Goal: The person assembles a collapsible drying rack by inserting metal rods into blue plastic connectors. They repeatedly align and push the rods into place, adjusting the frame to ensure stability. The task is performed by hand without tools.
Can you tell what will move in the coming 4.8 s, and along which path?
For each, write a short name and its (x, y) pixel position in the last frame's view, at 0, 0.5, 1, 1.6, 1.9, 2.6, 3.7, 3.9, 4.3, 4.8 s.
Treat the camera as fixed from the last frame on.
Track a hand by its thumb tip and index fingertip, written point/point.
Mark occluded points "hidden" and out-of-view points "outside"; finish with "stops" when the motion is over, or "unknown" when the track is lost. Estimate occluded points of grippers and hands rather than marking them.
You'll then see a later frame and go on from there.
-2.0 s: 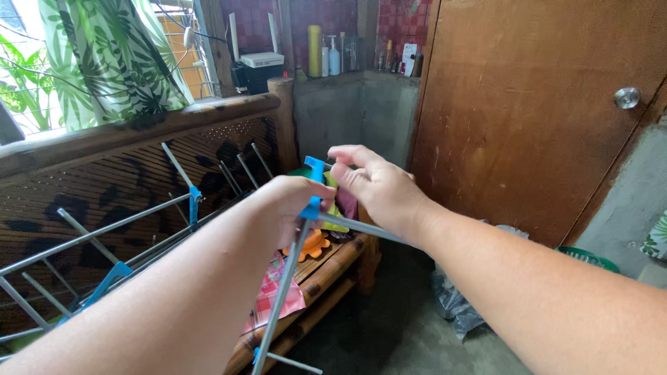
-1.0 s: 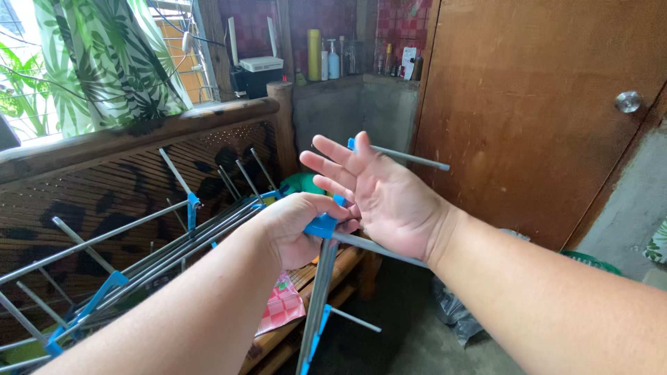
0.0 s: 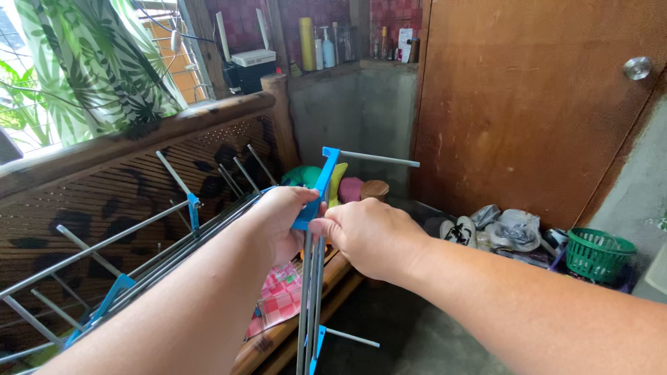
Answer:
metal rod rack section with blue connectors: (315, 266) (321, 266) (347, 262) (382, 238) (383, 229) (312, 248) (285, 305) (271, 321) (275, 290) (290, 267)
left hand: (312, 191)/(319, 200) (322, 193)/(331, 208) (255, 184)/(268, 188) (244, 211)/(253, 202) (201, 237)/(243, 220) (226, 238)/(247, 237) (246, 258)/(215, 251) (323, 244)/(325, 244) (294, 220)/(296, 223) (268, 211)/(274, 207)
right hand: (321, 222)/(331, 238) (319, 225)/(345, 258) (409, 198)/(407, 168) (406, 244)/(404, 248) (391, 228)/(388, 231) (457, 181)/(470, 153) (377, 178)/(385, 204) (325, 189)/(336, 216) (299, 169)/(306, 202) (302, 170)/(292, 188)

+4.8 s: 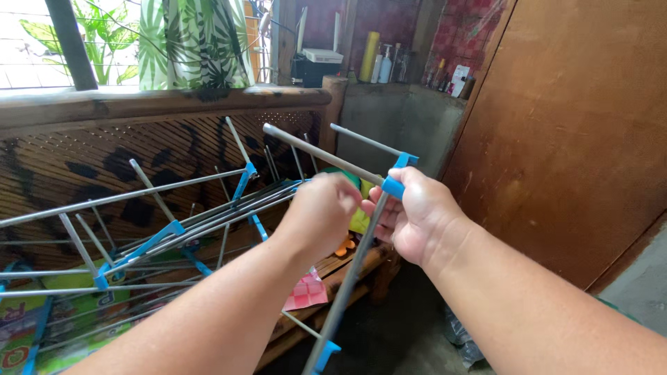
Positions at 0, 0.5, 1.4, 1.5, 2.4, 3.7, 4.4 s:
metal rod rack section with blue connectors: (360, 255) (392, 249) (395, 247) (389, 247) (351, 253) (358, 281) (319, 299)
left hand: (355, 198)/(357, 197) (372, 196)/(373, 184) (376, 201)/(383, 179) (374, 194)/(377, 182) (375, 195)/(366, 196) (350, 254)/(351, 248) (275, 249)/(279, 231)
right hand: (394, 170)/(381, 184) (397, 163)/(386, 183) (399, 171)/(394, 185) (398, 166)/(392, 182) (380, 174)/(377, 189) (397, 202)/(387, 220) (364, 211)/(360, 220)

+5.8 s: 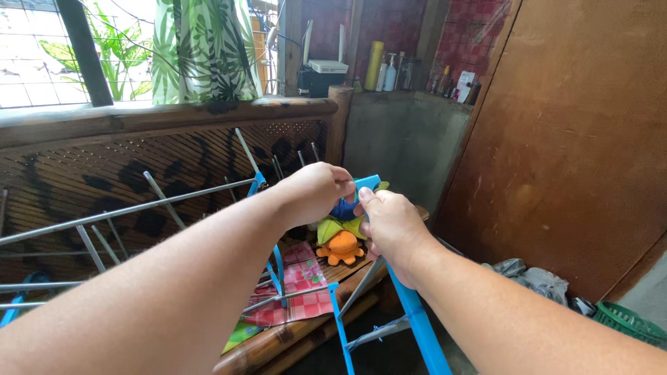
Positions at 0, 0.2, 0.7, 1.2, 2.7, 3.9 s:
metal rod rack section with blue connectors: (386, 307) (389, 312) (391, 302) (327, 311) (364, 281) (460, 308)
left hand: (354, 189)/(348, 201) (352, 191)/(346, 193) (364, 190)/(360, 194) (348, 173)/(338, 174) (339, 233)/(347, 227) (440, 199)/(461, 224)
right hand: (363, 191)/(356, 216) (368, 191)/(357, 215) (375, 194)/(367, 213) (313, 232)/(307, 227) (433, 185)/(423, 191) (485, 244)/(487, 258)

